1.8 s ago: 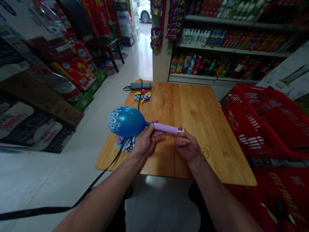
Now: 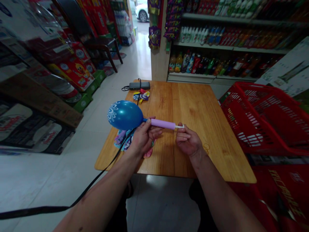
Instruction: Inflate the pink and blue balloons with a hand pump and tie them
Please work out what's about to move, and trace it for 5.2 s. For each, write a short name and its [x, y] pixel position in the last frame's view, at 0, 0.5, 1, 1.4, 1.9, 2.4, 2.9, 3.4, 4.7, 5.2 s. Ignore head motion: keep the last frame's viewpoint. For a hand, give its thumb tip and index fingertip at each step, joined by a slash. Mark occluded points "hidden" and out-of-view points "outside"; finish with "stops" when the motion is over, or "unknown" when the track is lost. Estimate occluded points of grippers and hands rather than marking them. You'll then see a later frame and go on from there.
blue patterned balloon: [126, 115] [126, 112] [126, 115] [124, 116] [125, 116] [122, 119] [122, 117] [122, 114] [121, 110] [121, 112]

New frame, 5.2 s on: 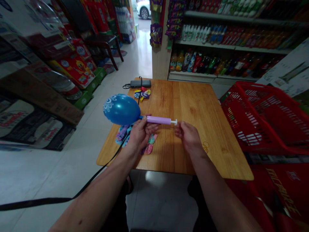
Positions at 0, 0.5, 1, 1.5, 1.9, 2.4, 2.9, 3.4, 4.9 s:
blue patterned balloon: [122, 109] [115, 110] [112, 111] [119, 111] [116, 111] [114, 113] [115, 112] [118, 114] [122, 107]
right hand: [182, 121]/[180, 122] [178, 151]/[158, 150] [178, 135]/[160, 134] [176, 125]/[172, 126] [183, 124]/[183, 123] [183, 123]/[183, 122] [183, 123]/[184, 122] [183, 124]/[183, 122] [177, 126]/[176, 124]

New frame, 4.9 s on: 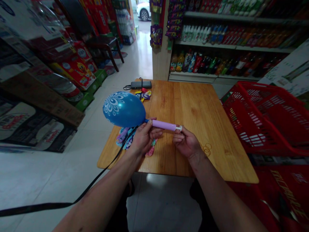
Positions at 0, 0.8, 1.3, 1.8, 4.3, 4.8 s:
blue patterned balloon: [124, 109] [124, 111] [102, 109] [118, 110] hidden [137, 229]
purple hand pump: [164, 125] [164, 127] [177, 122] [166, 130] [174, 145] [174, 145]
left hand: [153, 121]/[156, 119] [153, 121]/[156, 120] [133, 115]/[137, 114] [143, 120]/[147, 120] unknown
right hand: [180, 127]/[178, 126] [182, 125]/[177, 128] [183, 126]/[184, 128] [171, 134]/[172, 131] unknown

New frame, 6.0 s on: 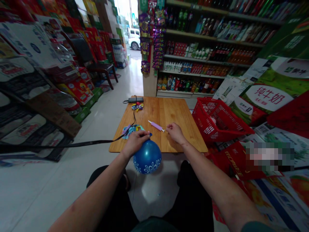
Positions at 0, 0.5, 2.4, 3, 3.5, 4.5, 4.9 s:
blue patterned balloon: [147, 157] [149, 163] [143, 161] [144, 160] [145, 160] [141, 160] [148, 164]
tan rubber band: [167, 131] [154, 136] [147, 138] [150, 143] [149, 140] stops
left hand: [150, 135]/[151, 136] [153, 139]/[154, 140] [148, 139]/[147, 138] [148, 140]/[146, 139] [148, 139]/[147, 138] [149, 142]/[149, 141] [147, 141]/[148, 144]
right hand: [168, 129]/[167, 128] [153, 135]/[155, 134] [147, 138]/[148, 140] [151, 137]/[154, 139] [149, 138]/[152, 138] [147, 139]/[148, 141] [144, 139]/[147, 142]

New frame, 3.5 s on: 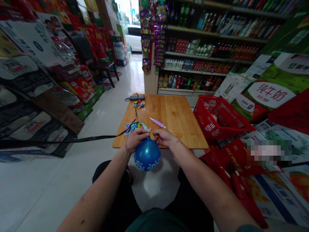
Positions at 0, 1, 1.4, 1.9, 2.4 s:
right hand: [151, 134]/[154, 134] [150, 135]/[150, 136] [147, 135]/[149, 137] [150, 136]/[153, 137] [150, 136]/[150, 137]

